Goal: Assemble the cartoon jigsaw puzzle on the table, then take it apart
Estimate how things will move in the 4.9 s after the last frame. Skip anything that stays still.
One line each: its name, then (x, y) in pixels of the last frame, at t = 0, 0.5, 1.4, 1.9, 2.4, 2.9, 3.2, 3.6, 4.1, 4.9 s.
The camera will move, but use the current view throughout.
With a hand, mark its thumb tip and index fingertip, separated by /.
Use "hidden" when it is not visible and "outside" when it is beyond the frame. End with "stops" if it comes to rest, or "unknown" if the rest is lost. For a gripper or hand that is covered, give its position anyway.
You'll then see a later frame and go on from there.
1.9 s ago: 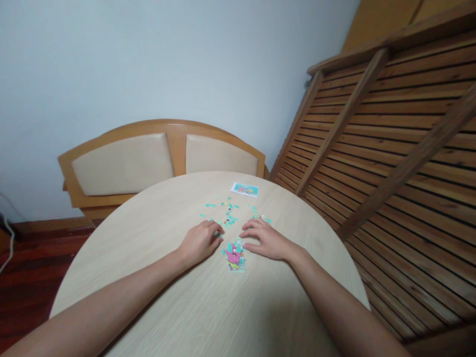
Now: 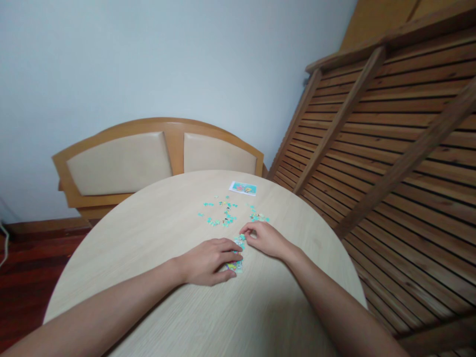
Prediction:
small turquoise puzzle piece: hidden hidden hidden hidden (254, 222) (255, 221) (248, 232) (246, 234) (246, 234) hidden
left hand: (235, 276)/(247, 262) (235, 276)/(246, 263) (236, 276)/(246, 262) (236, 275)/(245, 262) (236, 275)/(245, 262) (237, 275)/(245, 263) (236, 275)/(246, 263) (237, 274)/(246, 263) (228, 243)/(235, 236) (213, 229)/(219, 232)
right hand: (247, 236)/(239, 237) (243, 238)/(237, 238) (264, 218)/(259, 217) (262, 219)/(259, 216) (255, 223)/(253, 222) (257, 221)/(255, 222) (251, 232)/(251, 237) (257, 230)/(257, 234) (253, 240)/(253, 237) (247, 240)/(245, 237)

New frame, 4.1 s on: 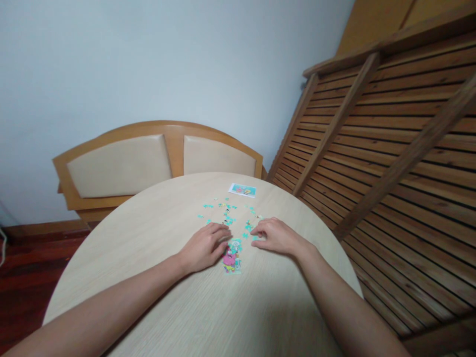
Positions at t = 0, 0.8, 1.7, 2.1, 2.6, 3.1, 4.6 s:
light turquoise puzzle piece: hidden (216, 227) (229, 231) (230, 233) (230, 233) (229, 238) (230, 244)
left hand: (227, 244)/(234, 238) (212, 231)/(219, 234) (226, 235)/(231, 232) (229, 237)/(230, 231) (226, 233)/(229, 227) (226, 236)/(227, 238) (227, 244)/(229, 246)
right hand: (252, 242)/(252, 238) (246, 242)/(244, 239) (230, 229)/(231, 236) (228, 236)/(233, 234) (230, 236)/(231, 232) (234, 245)/(231, 238) (233, 249)/(226, 243)

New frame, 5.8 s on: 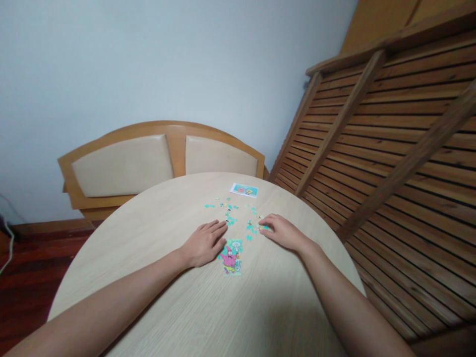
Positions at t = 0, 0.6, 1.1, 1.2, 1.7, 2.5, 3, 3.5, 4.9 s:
yellow patterned puzzle piece: (261, 228) (261, 228) (261, 233) (260, 232) (258, 232) (255, 231) (249, 234) (249, 235) (241, 240)
joined turquoise puzzle pieces: hidden hidden hidden hidden (248, 237) (250, 246) stops
left hand: (225, 239)/(229, 228) (231, 256)/(239, 251) (232, 254)/(239, 248) (233, 254)/(239, 248) (233, 254)/(240, 246) (229, 252)/(237, 248) stops
right hand: (260, 230)/(258, 226) (264, 228)/(261, 226) (260, 236)/(261, 234) (260, 232)/(259, 226) (250, 233)/(247, 223) (258, 232)/(253, 231) (250, 237)/(248, 235) (248, 237)/(249, 238) (237, 240)/(242, 241)

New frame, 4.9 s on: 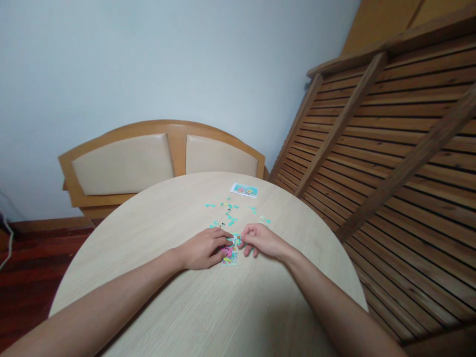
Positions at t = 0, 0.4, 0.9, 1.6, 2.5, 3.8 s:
yellow patterned puzzle piece: (241, 240) (236, 237) (239, 246) (236, 247) (236, 254) (238, 255)
right hand: (238, 240)/(242, 241) (237, 240)/(236, 240) (235, 247)/(237, 246) (235, 246)/(234, 245) (238, 257)/(235, 251) (263, 228)/(263, 228)

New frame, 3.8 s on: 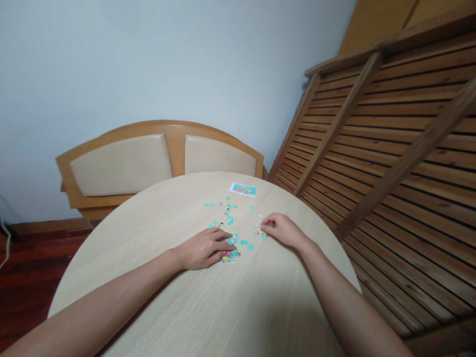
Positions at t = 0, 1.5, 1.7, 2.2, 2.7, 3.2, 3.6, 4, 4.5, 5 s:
small turquoise puzzle piece: hidden hidden hidden (226, 219) (243, 225) stops
left hand: (227, 253)/(238, 251) (227, 262)/(238, 261) (226, 270)/(236, 261) (227, 275)/(236, 261) (227, 274)/(237, 261) (226, 272)/(237, 259) (227, 273)/(238, 259) (229, 269)/(235, 255) (226, 268)/(238, 255) (225, 268)/(239, 255)
right hand: (262, 227)/(262, 227) (246, 229)/(243, 226) (234, 228)/(229, 220) (225, 224)/(223, 220) (248, 236)/(243, 240) (241, 245)/(241, 235) (251, 240)/(246, 234) (247, 246)/(246, 242) (241, 248)/(243, 242) (241, 248)/(242, 243)

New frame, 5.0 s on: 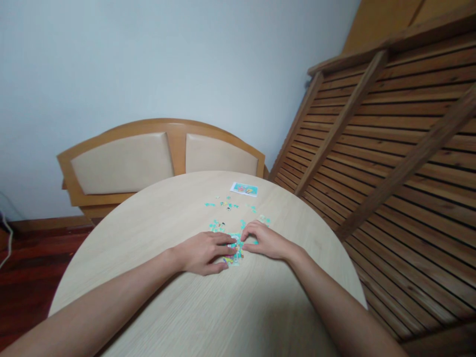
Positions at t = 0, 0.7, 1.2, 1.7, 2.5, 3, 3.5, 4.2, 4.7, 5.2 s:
yellow patterned puzzle piece: hidden hidden hidden (265, 233) (254, 233) (253, 236) (248, 236) (244, 247) stops
right hand: (242, 248)/(243, 243) (240, 244)/(243, 246) (239, 245)/(242, 244) (264, 226)/(264, 227) (255, 235)/(252, 233) (254, 239)/(252, 238) (249, 238)/(247, 238) (245, 245)/(240, 246) (246, 245)/(241, 245) (247, 240)/(243, 240)

